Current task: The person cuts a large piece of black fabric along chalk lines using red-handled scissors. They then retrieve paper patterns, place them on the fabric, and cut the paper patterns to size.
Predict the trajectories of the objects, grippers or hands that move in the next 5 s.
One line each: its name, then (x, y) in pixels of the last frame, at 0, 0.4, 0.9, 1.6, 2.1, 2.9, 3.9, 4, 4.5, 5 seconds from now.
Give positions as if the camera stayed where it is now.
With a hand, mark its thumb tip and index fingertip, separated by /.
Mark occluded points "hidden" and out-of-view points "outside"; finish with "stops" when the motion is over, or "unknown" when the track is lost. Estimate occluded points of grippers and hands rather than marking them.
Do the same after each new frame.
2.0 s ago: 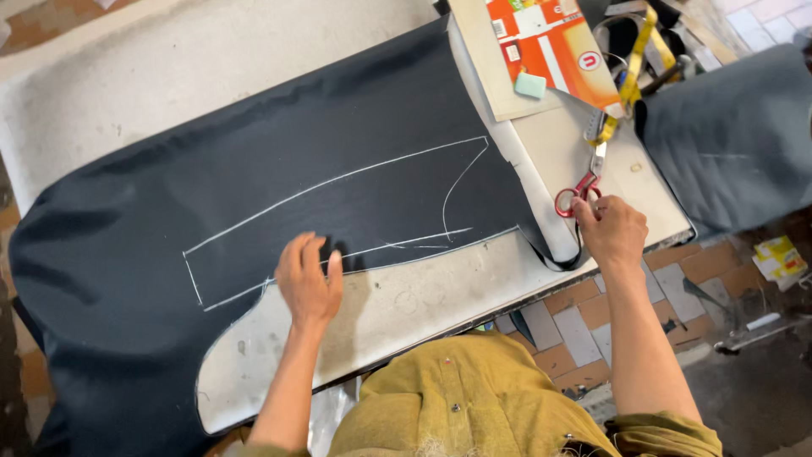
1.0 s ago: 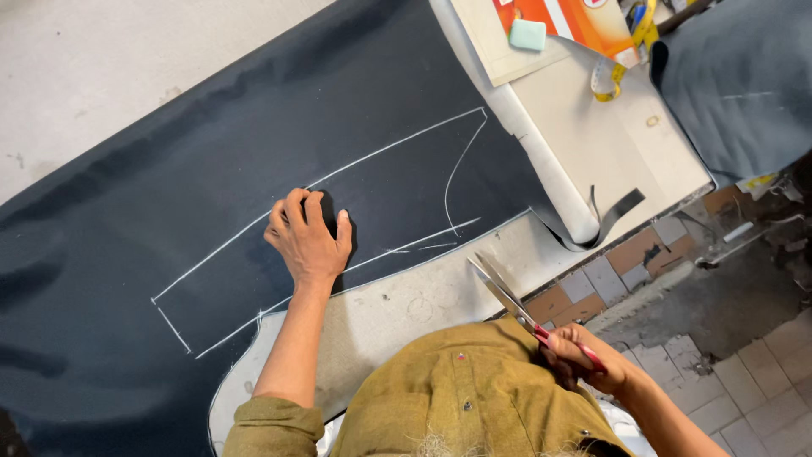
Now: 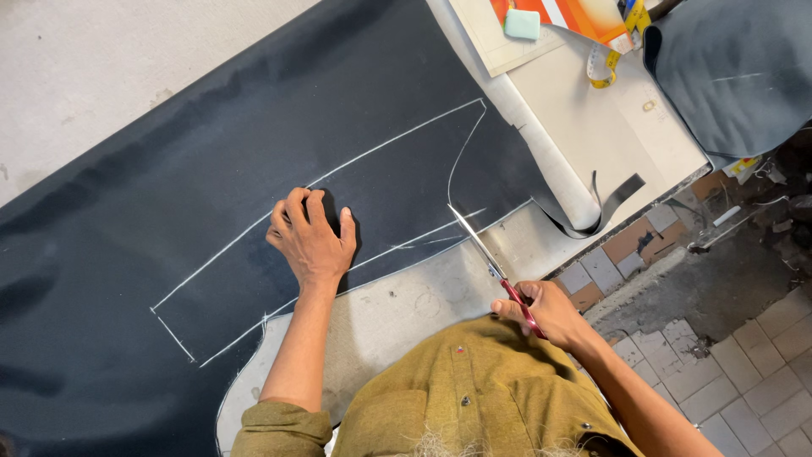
red-handled scissors: (501, 277) (498, 280) (491, 280) (452, 268) (437, 254) (434, 225) (443, 187) (442, 187) (449, 170) (448, 173)
right hand: (490, 307)/(508, 317) (488, 308)/(510, 324) (480, 303)/(500, 322) (439, 281)/(450, 303) (423, 245)/(427, 276) (427, 217)/(417, 251) (433, 184)/(422, 216) (430, 184)/(422, 216) (443, 167)/(426, 198) (439, 163)/(427, 192)

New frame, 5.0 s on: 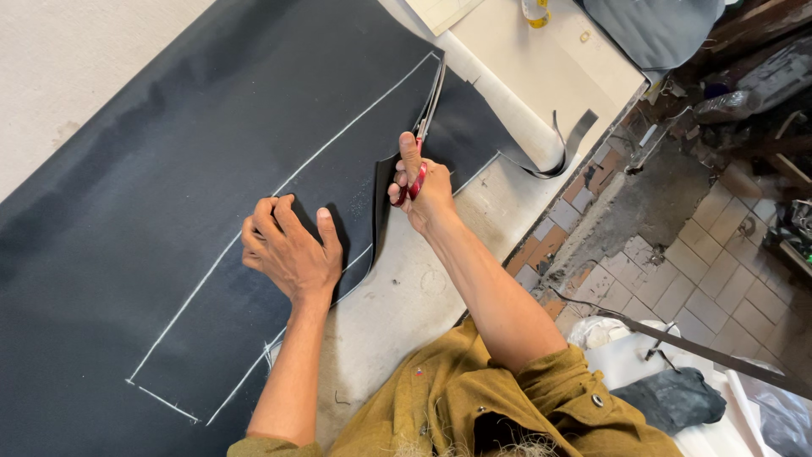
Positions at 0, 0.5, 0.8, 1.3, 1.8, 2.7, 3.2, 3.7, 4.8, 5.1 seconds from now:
red-handled scissors: (420, 140) (520, 271) (504, 220) (587, 145) (512, 112) (505, 112) (507, 109) (504, 112) stops
small black fabric offcut: hidden (468, 131) (464, 125) (548, 57) stops
left hand: (324, 212)/(292, 201) (324, 213)/(290, 202) (326, 213)/(296, 203) (337, 212)/(316, 196) (407, 164)/(399, 136) (432, 135)/(416, 130) (443, 83)/(428, 71) (433, 79)/(437, 85) (439, 74)/(444, 71) (441, 75)/(445, 70)
right hand: (409, 131)/(402, 166) (549, 263)/(546, 305) (514, 233)/(517, 261) (605, 148)/(613, 180) (523, 128)/(536, 144) (518, 131)/(532, 145) (521, 127)/(536, 142) (518, 131)/(530, 146) (511, 135)/(529, 154) (506, 135)/(525, 154)

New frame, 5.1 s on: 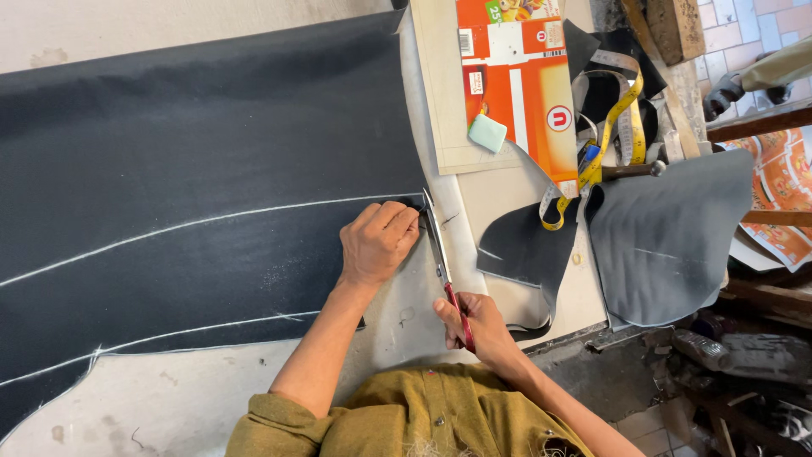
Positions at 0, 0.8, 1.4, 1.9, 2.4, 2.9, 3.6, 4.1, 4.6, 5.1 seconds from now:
red-handled scissors: (445, 279) (479, 200) (478, 190) (449, 192) (449, 192) (425, 192) (383, 194) (368, 195) (332, 197) (281, 203)
left hand: (409, 217)/(412, 216) (406, 220)/(410, 216) (406, 216)/(410, 215) (407, 220)/(408, 215) (381, 233)/(370, 223) (221, 247)/(134, 253) (222, 245)/(133, 251) (221, 246)/(131, 252) (216, 248)/(131, 254) (211, 246)/(128, 260)
right hand: (436, 300)/(446, 324) (490, 224)/(525, 219) (499, 224)/(525, 199) (470, 221)/(503, 194) (471, 224)/(495, 192) (439, 222)/(475, 202) (397, 225)/(441, 203) (385, 228)/(423, 202) (355, 232)/(390, 204) (304, 236)/(338, 207)

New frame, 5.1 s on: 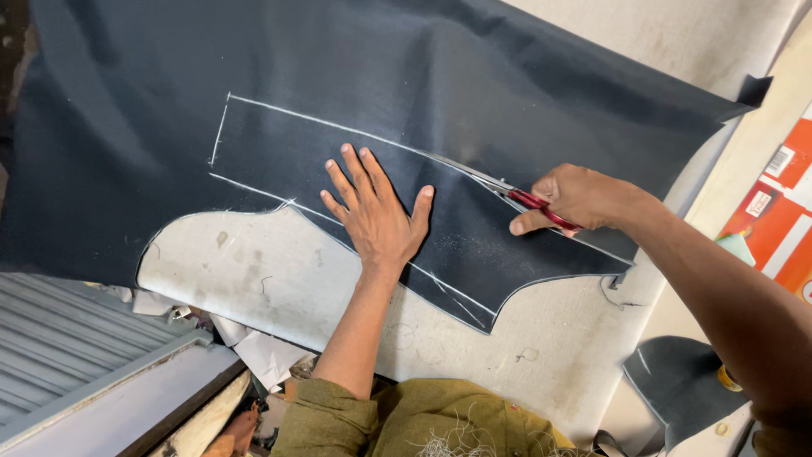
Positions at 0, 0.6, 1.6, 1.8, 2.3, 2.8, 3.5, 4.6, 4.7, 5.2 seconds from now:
red-handled scissors: (509, 192) (472, 174) (435, 152) (403, 144) (371, 129) (362, 128) (321, 115) (634, 331) stops
left hand: (428, 186)/(362, 152) (432, 186)/(355, 151) (425, 185)/(365, 156) (425, 187)/(366, 155) (426, 187)/(370, 159) (428, 189)/(365, 154) (428, 188)/(368, 148) (443, 201)/(396, 146) stops
right hand: (510, 232)/(553, 228) (468, 212)/(512, 210) (425, 188)/(474, 181) (400, 175)/(442, 170) (362, 158)/(413, 153) (347, 160)/(392, 149) (306, 153)/(355, 134) (577, 251)/(605, 229) (574, 258)/(602, 238) (618, 283)/(663, 267)

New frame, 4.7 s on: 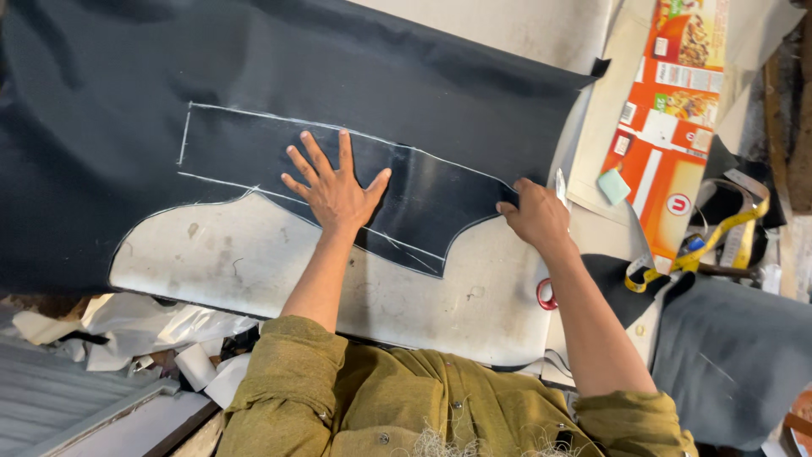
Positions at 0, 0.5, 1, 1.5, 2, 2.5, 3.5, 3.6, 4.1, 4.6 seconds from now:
red-handled scissors: (554, 254) (554, 254) (563, 252) (589, 254) (574, 286) (530, 330) (489, 284) (489, 284) (464, 272) (448, 258)
left hand: (388, 171)/(342, 131) (390, 171)/(343, 129) (415, 207)/(393, 167) (389, 221)/(390, 202) (410, 258)/(410, 244) (408, 257)/(410, 244) (428, 272)/(434, 269) (429, 273)/(434, 269) (430, 277)/(435, 271) (430, 280)/(433, 274)
right hand: (499, 206)/(519, 188) (533, 216)/(563, 196) (545, 287)/(573, 269) (607, 276)/(600, 291) (605, 310)/(574, 305) (562, 334)/(566, 365) (500, 314)/(520, 315) (502, 315)/(523, 315) (473, 299)/(495, 300) (454, 284)/(477, 287)

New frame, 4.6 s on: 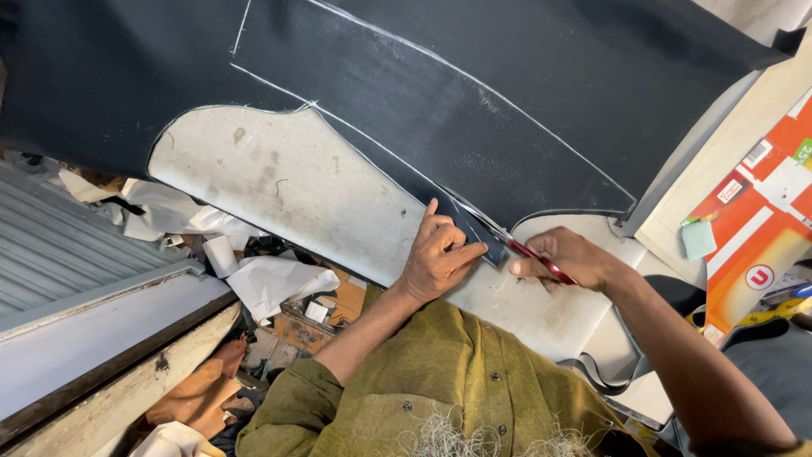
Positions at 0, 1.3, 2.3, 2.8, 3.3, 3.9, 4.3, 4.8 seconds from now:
red-handled scissors: (509, 240) (465, 206) (448, 191) (433, 175) (438, 179) (406, 156) (375, 137) (363, 132)
large black fabric with chalk lines: (365, 63) (365, 63) (365, 63) (345, 35) (346, 40) (341, 37) stops
left hand: (482, 258)/(489, 255) (471, 267)/(474, 263) (343, 154)/(337, 126) (345, 158)/(346, 133) (336, 139)/(339, 132) (333, 135)/(334, 131) (335, 142)/(333, 135) (285, 110)/(264, 92)
right hand: (510, 271)/(530, 277) (466, 228)/(492, 240) (451, 218)/(481, 225) (436, 193)/(464, 207) (450, 202)/(456, 214) (416, 186)/(429, 188) (379, 167)/(399, 170) (363, 163)/(387, 166)

